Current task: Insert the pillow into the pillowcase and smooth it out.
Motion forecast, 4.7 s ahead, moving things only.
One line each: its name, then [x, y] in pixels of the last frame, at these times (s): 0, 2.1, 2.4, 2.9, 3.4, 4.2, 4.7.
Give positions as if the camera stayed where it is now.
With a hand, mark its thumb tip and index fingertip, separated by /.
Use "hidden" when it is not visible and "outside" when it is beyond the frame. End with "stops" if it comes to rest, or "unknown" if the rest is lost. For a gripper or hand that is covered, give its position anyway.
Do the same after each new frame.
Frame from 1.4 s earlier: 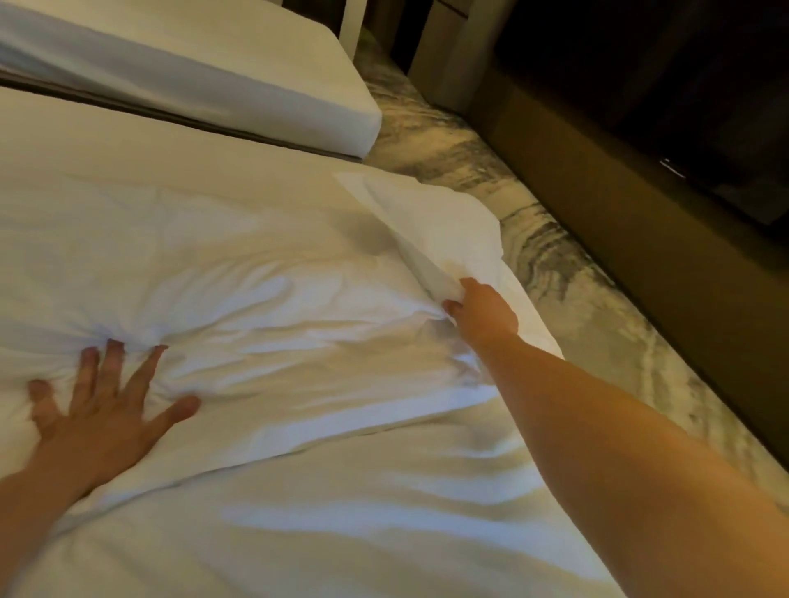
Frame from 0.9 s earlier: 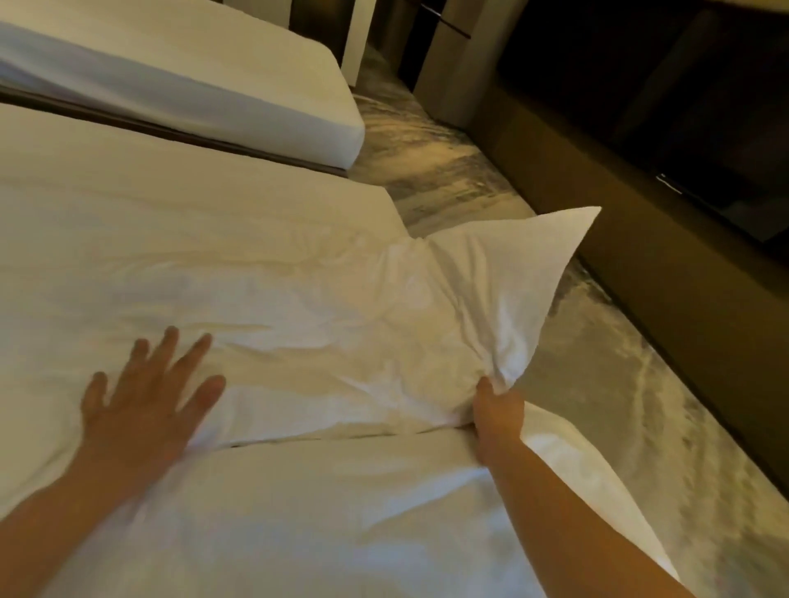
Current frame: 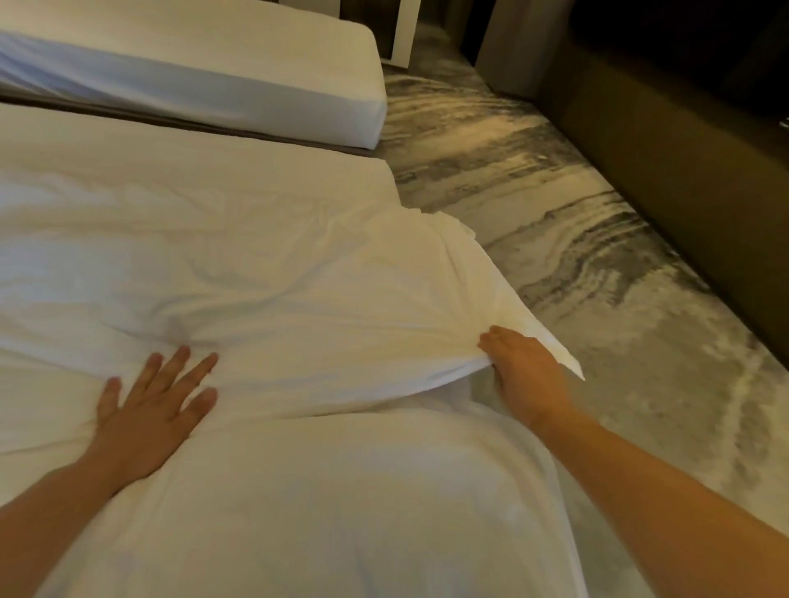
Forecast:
white duvet: [284, 382] [215, 384] outside outside outside outside outside
left hand: [205, 390]/[209, 351] [255, 373]/[278, 373] outside outside outside outside outside
right hand: [503, 378]/[486, 351] [429, 161]/[403, 201] outside/[77, 73] outside outside outside outside

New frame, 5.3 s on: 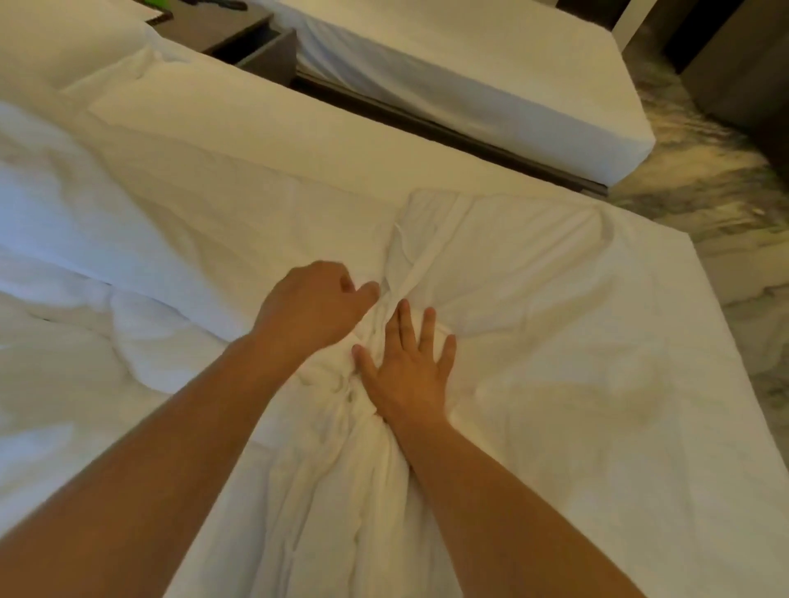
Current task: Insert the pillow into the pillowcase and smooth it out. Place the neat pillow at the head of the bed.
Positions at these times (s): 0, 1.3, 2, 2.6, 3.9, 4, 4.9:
white duvet: [345, 382] [385, 346] [269, 460] [178, 534] outside outside outside
left hand: [379, 283]/[351, 298] [407, 198]/[390, 198] outside/[301, 517] [173, 562]/[217, 494] outside outside outside
right hand: [360, 343]/[397, 306] [355, 366]/[378, 326] [379, 371]/[388, 342] outside/[295, 519] outside outside outside

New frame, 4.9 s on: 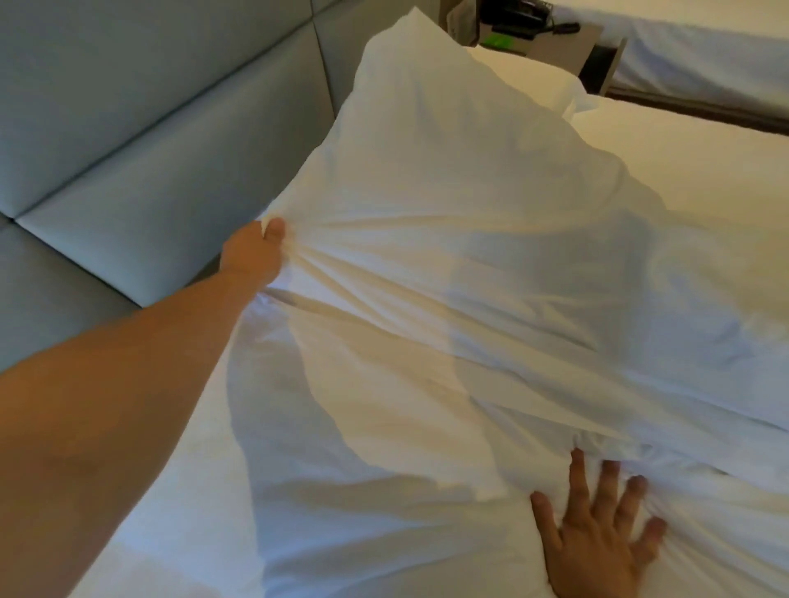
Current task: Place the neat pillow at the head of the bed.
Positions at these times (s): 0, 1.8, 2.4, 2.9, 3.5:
white duvet: [469, 333] outside outside outside outside
left hand: [274, 220]/[258, 232] outside outside outside outside
right hand: [534, 494]/[572, 451] outside outside outside outside

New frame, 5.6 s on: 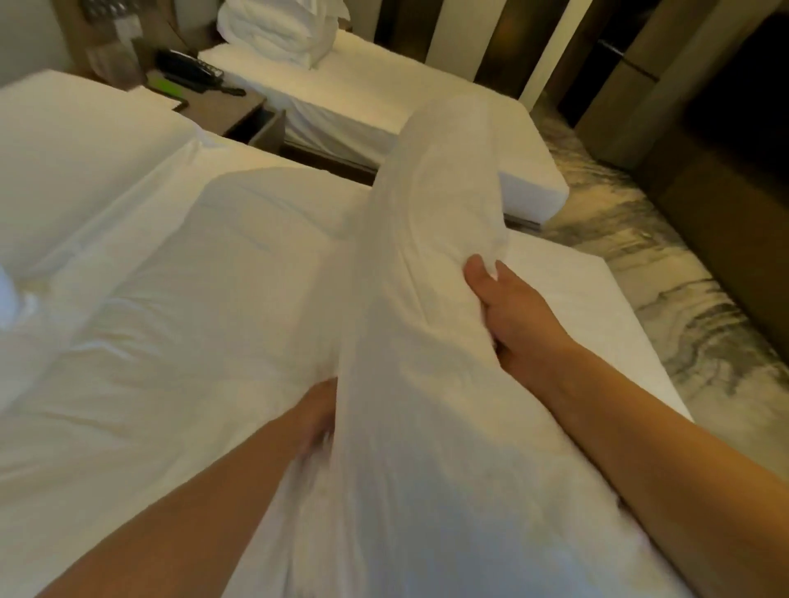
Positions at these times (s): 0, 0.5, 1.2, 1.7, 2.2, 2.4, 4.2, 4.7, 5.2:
white duvet: [382, 358] [149, 301] [136, 321] [160, 315] [211, 301] [202, 307] [248, 290] [1, 227] outside
left hand: [355, 368]/[367, 381] outside/[17, 262] outside [5, 459]/outside [75, 331]/outside [45, 369]/outside [136, 244]/[122, 300] unknown
right hand: [471, 257]/[469, 261] [89, 215]/[145, 210] [78, 247]/[108, 209] [165, 183]/[200, 158] [197, 177]/[215, 156] [177, 198]/[193, 176] [341, 244]/[358, 260] unknown

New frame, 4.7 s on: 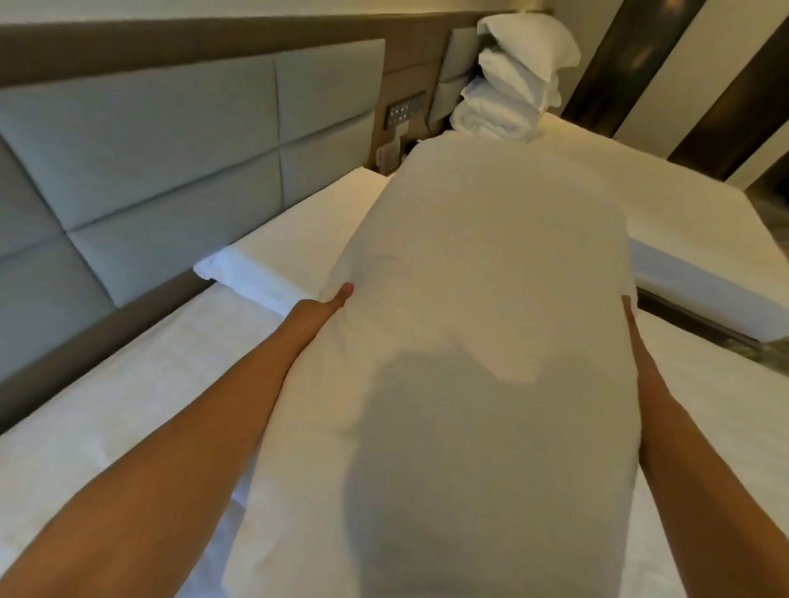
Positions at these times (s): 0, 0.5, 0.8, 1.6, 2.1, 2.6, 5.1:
white duvet: [414, 341] [270, 256] [263, 292] [247, 302] [288, 260] [306, 243] [355, 267]
white pillow: [296, 240] [296, 240] [296, 240] hidden hidden hidden [519, 91]

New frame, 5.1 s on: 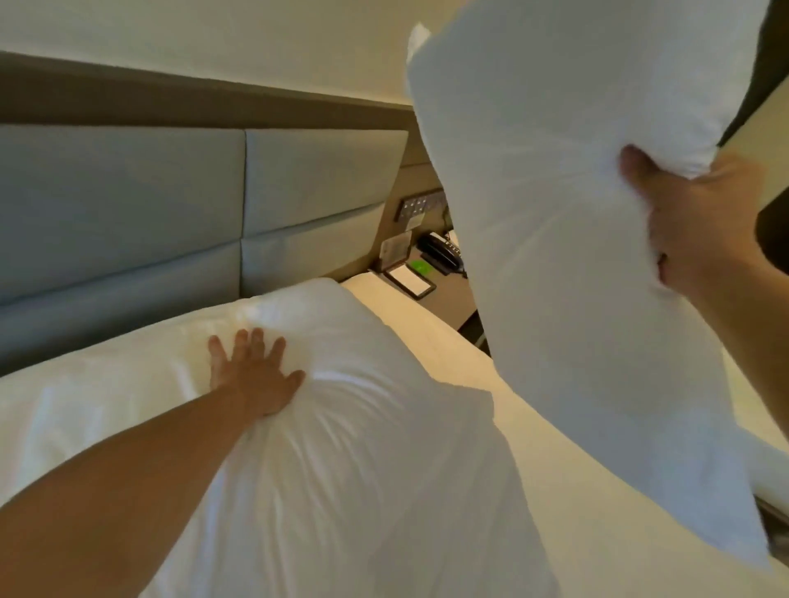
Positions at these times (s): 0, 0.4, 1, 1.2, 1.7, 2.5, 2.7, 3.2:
white duvet: [296, 444] [38, 552] hidden hidden hidden hidden hidden hidden
white pillow: [592, 234] [579, 288] outside outside outside outside outside outside
left hand: [300, 368]/[279, 335] [107, 440]/[106, 388] unknown
right hand: [632, 131]/[634, 154] outside [341, 187]/[334, 217] [258, 400]/[290, 416] [196, 397]/[290, 358] [71, 429]/[161, 371] [64, 438]/[156, 379] [109, 424]/[205, 378]

